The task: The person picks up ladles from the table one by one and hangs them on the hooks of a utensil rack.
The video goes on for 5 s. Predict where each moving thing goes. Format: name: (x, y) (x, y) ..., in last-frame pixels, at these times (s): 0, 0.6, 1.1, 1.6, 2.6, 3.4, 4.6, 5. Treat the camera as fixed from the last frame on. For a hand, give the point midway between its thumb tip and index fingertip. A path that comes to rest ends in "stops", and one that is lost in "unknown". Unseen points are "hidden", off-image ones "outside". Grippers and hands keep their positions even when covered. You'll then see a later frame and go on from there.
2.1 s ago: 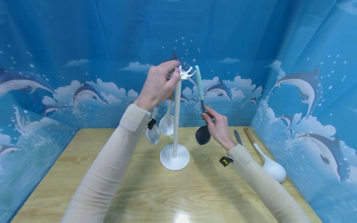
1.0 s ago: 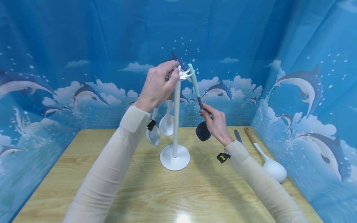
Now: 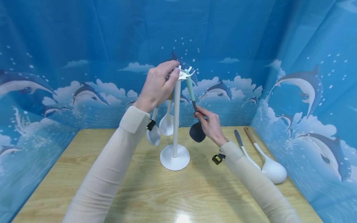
black ladle with mint-green handle: (194, 105) (188, 106) stops
right hand: (194, 110) (188, 113) (186, 115) (185, 116) (201, 125) (219, 136) (246, 155) (246, 158)

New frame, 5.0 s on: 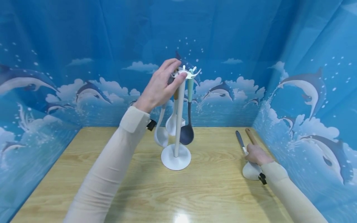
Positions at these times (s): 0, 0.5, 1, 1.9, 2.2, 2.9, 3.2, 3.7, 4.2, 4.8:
white ladle with gray handle: (245, 151) (244, 150) (241, 146) (234, 137) (231, 134) (220, 125) (217, 118) (216, 114) (214, 110) (212, 108)
right hand: (248, 158) (248, 158) (243, 154) (235, 147) (231, 143) (220, 135) (216, 130) (214, 127) (212, 122) (211, 120)

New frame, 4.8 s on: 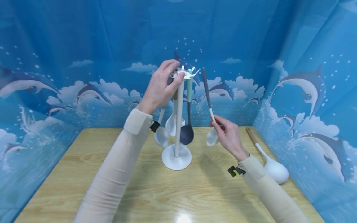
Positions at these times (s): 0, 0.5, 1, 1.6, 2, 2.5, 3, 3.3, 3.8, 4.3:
white ladle with gray handle: (210, 108) (209, 108) (209, 108) (216, 106) (216, 106) (212, 108) (206, 110) (205, 110) (201, 112) (198, 112)
right hand: (210, 119) (210, 119) (211, 118) (219, 113) (219, 113) (215, 115) (209, 120) (207, 121) (202, 123) (199, 124)

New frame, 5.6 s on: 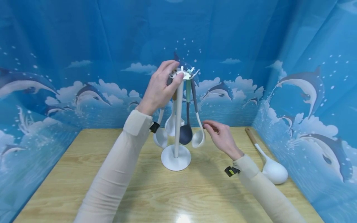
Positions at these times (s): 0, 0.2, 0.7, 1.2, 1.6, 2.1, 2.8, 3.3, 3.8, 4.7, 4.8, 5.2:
large white ladle with wooden handle: (262, 152) (262, 152) (262, 152) (262, 152) (262, 152) (262, 152) (262, 152) (261, 151) (259, 153) (239, 128) (236, 124) (227, 118)
right hand: (203, 124) (206, 124) (212, 127) (218, 130) (225, 136) (235, 140) (251, 149) (262, 158) (264, 156) (244, 139) (240, 136) (229, 130)

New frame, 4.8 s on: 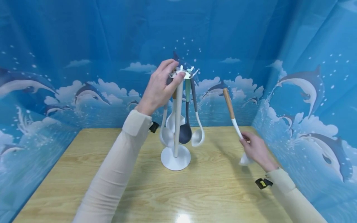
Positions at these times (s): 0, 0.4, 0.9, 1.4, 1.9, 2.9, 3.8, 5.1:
large white ladle with wooden handle: (235, 124) (228, 118) (219, 114) (215, 114) (214, 114) (208, 114) (203, 115) hidden
right hand: (240, 136) (228, 130) (219, 128) (216, 129) (215, 129) (209, 128) (204, 129) unknown

